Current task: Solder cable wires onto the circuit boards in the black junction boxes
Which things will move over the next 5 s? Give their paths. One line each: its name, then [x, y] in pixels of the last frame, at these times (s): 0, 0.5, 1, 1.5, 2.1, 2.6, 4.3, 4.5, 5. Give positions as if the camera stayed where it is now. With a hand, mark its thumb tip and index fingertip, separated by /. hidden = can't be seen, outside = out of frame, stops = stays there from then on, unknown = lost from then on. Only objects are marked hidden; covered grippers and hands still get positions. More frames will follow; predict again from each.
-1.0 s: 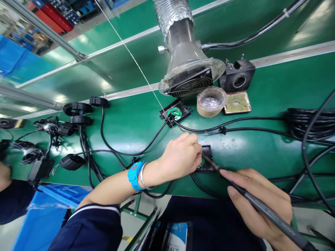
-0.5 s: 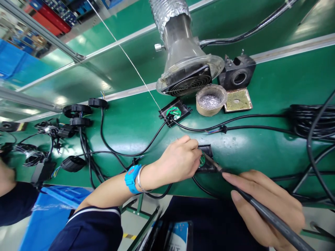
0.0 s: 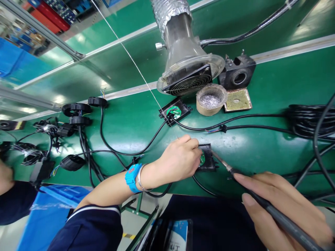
soldering iron: [267, 206] [267, 215] [255, 209] [255, 209] [281, 216] outside [250, 98] stops
black junction box with circuit board: [206, 158] [205, 158] [206, 158] [206, 158] [207, 158] [206, 158] [195, 161] [196, 162] [203, 161]
solder wire: [136, 66] [129, 65] [132, 66] [131, 66] [130, 64] [113, 39] hidden hidden hidden
right hand: [249, 193]/[238, 178] [247, 199]/[236, 185] [234, 193]/[226, 177] [233, 193]/[224, 178] [263, 198]/[246, 186] [296, 121]/[280, 96] [197, 187]/[201, 174] [200, 180]/[198, 172] [221, 159]/[217, 159]

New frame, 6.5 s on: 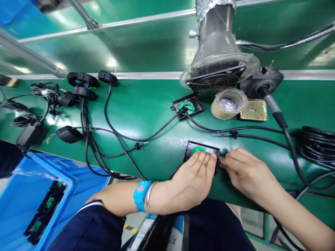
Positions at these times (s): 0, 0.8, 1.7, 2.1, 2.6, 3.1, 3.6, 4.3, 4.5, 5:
black junction box with circuit board: [202, 154] [196, 157] [192, 156] [188, 152] [191, 150] [188, 151] [196, 159] [200, 159] [201, 159] [199, 156]
left hand: [204, 179]/[213, 157] [186, 161]/[189, 152] [172, 151]/[175, 152] [175, 152]/[172, 154] [172, 149]/[173, 151] [172, 151]/[175, 150] [180, 160]/[181, 156] [180, 159]/[183, 157] [178, 162]/[182, 159] [177, 156]/[178, 156]
right hand: [225, 163]/[221, 166] [187, 167]/[192, 153] [186, 167]/[188, 154] [185, 155]/[186, 151] [189, 154]/[185, 150] [184, 158]/[187, 151] [194, 171]/[198, 151] [179, 172]/[185, 158] [178, 170]/[186, 158] [175, 175]/[186, 156]

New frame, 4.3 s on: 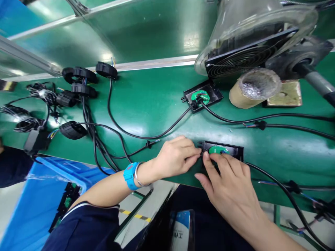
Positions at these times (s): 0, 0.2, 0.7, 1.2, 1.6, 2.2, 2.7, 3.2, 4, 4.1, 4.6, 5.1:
black junction box with circuit board: [222, 155] [223, 154] [222, 152] [219, 162] stops
black junction box with circuit board: [203, 96] [203, 96] [203, 96] [195, 115] [192, 130] [193, 129] [190, 128] [191, 132] [185, 131] [185, 130] [186, 129] [178, 133]
left hand: [199, 156]/[202, 153] [198, 159]/[200, 155] [196, 153]/[196, 152] [194, 127]/[195, 98] [183, 141]/[191, 117] [183, 143]/[199, 125] [184, 142]/[191, 116] [192, 120]/[191, 120] [189, 149]/[198, 128] [191, 148]/[198, 127] [193, 145]/[197, 124] [175, 143]/[174, 133]
right hand: [200, 170]/[204, 154] [199, 168]/[205, 154] [197, 174]/[205, 152] [207, 111]/[207, 109] [210, 122]/[209, 124] [213, 123]/[215, 128] [209, 124]/[219, 130] [205, 127]/[204, 127] [208, 128]/[203, 127] [211, 129]/[204, 128] [211, 128]/[209, 135] [180, 134]/[176, 133]

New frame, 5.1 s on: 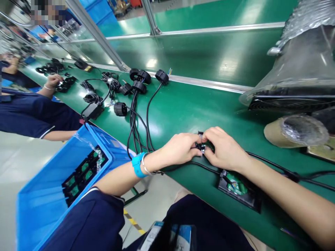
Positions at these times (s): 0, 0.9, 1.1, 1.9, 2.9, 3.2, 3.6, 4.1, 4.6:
black junction box with circuit board: [239, 189] [239, 189] [239, 189] [239, 189] [239, 189] [239, 189] [239, 189] [239, 189] [235, 175]
black junction box with circuit board: [204, 144] [207, 139] [206, 143] [206, 143] [213, 144] [210, 145] [212, 145] [211, 143] [210, 140]
left hand: [200, 152]/[202, 143] [198, 137]/[195, 140] [192, 134]/[196, 135] [198, 136]/[197, 137] [193, 139]/[194, 140] [194, 140]/[194, 142] [196, 141]/[195, 141] [194, 139]/[194, 139] outside/[330, 219]
right hand: [208, 146]/[204, 144] [201, 142]/[202, 143] [202, 140]/[200, 141] [202, 140]/[201, 140] [191, 154]/[199, 142] [207, 154]/[207, 138] [215, 154]/[218, 136] [194, 161]/[200, 141] unknown

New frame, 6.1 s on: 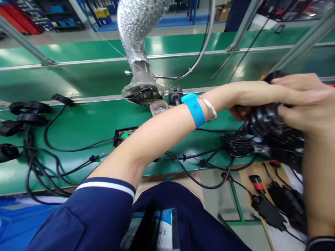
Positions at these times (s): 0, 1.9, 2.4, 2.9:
coiled black cable bundle: [280, 80] [297, 107] [288, 112] [301, 106]
right hand: [270, 97]/[271, 92] [288, 111]/[299, 101] [296, 117]/[314, 111] [324, 119]/outside

